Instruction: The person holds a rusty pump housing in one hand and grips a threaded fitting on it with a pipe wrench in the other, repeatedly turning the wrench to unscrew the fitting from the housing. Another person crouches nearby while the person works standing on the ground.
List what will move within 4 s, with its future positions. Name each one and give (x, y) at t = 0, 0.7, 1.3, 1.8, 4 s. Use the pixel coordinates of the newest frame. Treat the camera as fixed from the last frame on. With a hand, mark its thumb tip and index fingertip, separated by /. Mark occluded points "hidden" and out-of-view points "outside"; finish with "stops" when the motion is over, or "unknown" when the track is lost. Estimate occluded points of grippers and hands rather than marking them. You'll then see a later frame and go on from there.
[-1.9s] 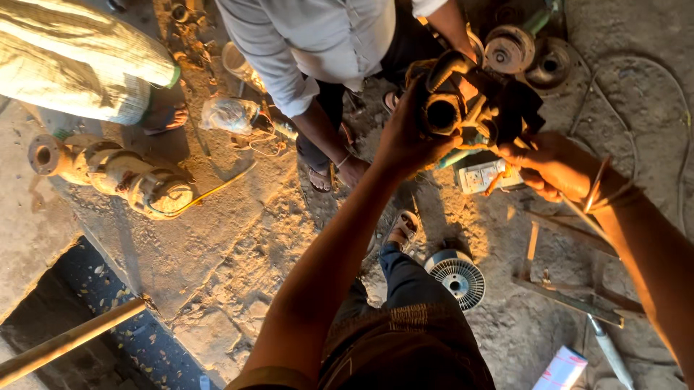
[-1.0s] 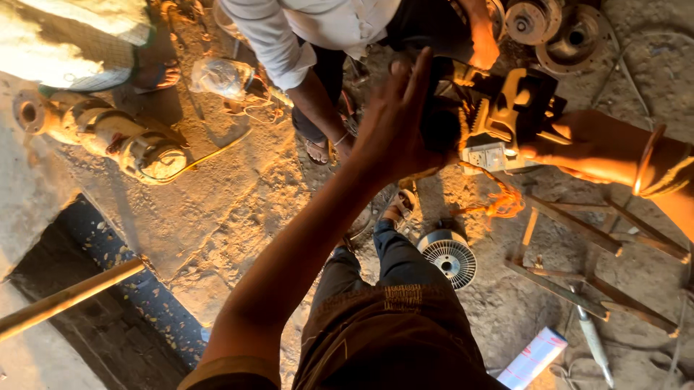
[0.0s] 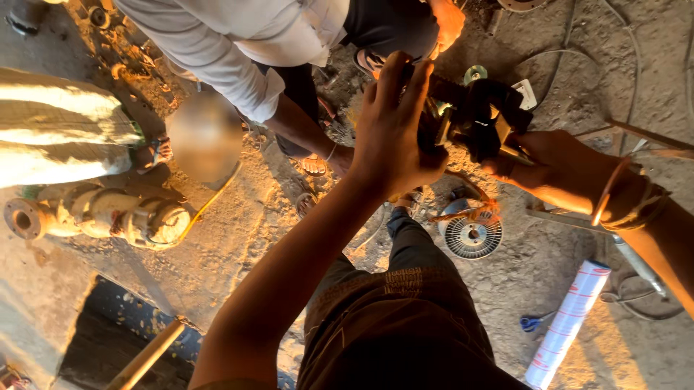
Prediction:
large pipe wrench: (499, 130) (510, 159) (475, 160) (461, 176) (406, 201)
hexagonal threaded pipe fitting: (429, 130) (429, 129) (428, 128) (417, 138) hidden
left hand: (437, 148)/(427, 62) (474, 128)/(493, 52) (424, 141)/(465, 54) (432, 145)/(462, 69) (405, 169)/(429, 145)
right hand: (486, 163)/(511, 179) (490, 183)/(497, 205) (457, 184)/(458, 204) (437, 197)/(436, 209) (397, 210)/(379, 202)

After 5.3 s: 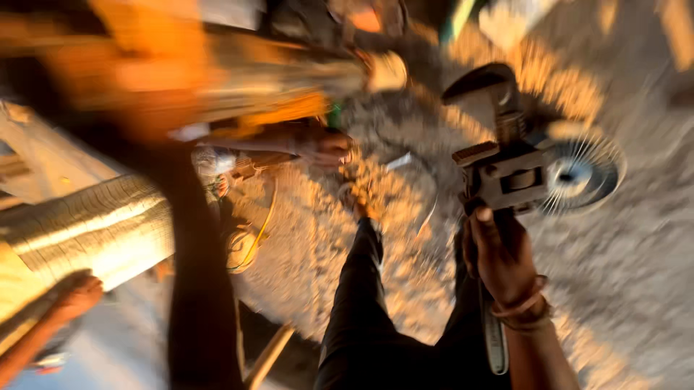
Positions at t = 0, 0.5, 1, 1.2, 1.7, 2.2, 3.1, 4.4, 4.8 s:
large pipe wrench: (502, 195) outside outside outside outside outside outside (312, 70) (334, 79)
hexagonal threaded pipe fitting: hidden (211, 27) (207, 51) (201, 68) (192, 82) (192, 98) (193, 71) (230, 83) (213, 94)
left hand: (234, 131)/(80, 54) (265, 74)/outside (253, 92)/outside (251, 105)/(143, 8) (274, 90)/(68, 65) (277, 109)/(77, 70) (251, 109)/outside (273, 98)/outside (255, 110)/outside
right hand: (485, 208)/(461, 215) (345, 16)/(412, 71) outside outside outside (324, 26)/outside (325, 75)/(415, 73) (288, 142)/(369, 185) (310, 150)/(374, 182)

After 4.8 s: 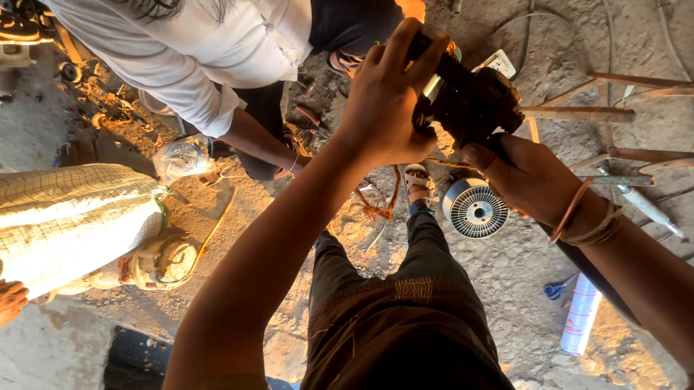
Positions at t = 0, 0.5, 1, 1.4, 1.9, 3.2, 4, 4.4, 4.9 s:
large pipe wrench: (486, 124) (466, 138) (486, 131) (502, 68) (490, 56) (510, 119) (531, 115) (528, 81) (528, 81)
hexagonal threaded pipe fitting: (424, 115) (407, 113) (403, 121) (410, 120) (401, 126) (432, 115) (428, 115) (424, 112) (424, 118)
left hand: (426, 127)/(443, 38) (416, 120)/(432, 32) (429, 128)/(377, 51) (442, 140)/(347, 83) (434, 125)/(339, 75) (447, 122)/(431, 75) (461, 130)/(418, 45) (403, 100)/(406, 31) (413, 102)/(399, 46)
right hand: (470, 153)/(481, 176) (448, 174)/(449, 183) (493, 184)/(500, 175) (529, 108)/(542, 93) (530, 88)/(522, 68) (510, 169)/(520, 153) (536, 161)/(563, 149) (545, 129)/(574, 118) (539, 134)/(566, 120)

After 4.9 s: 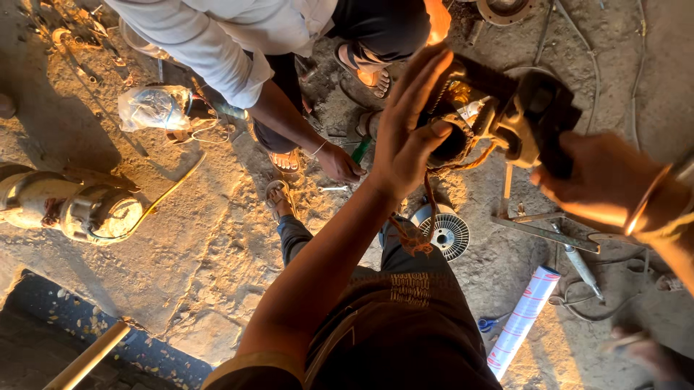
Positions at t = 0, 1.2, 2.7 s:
large pipe wrench: (542, 130) (464, 193) (442, 206)
hexagonal threaded pipe fitting: (448, 141) (439, 115) hidden
left hand: (444, 121)/(441, 57) (444, 75)/(453, 50) (520, 124)/(503, 88)
right hand: (539, 184)/(566, 178) (433, 211)/(428, 214) (397, 205)/(389, 213)

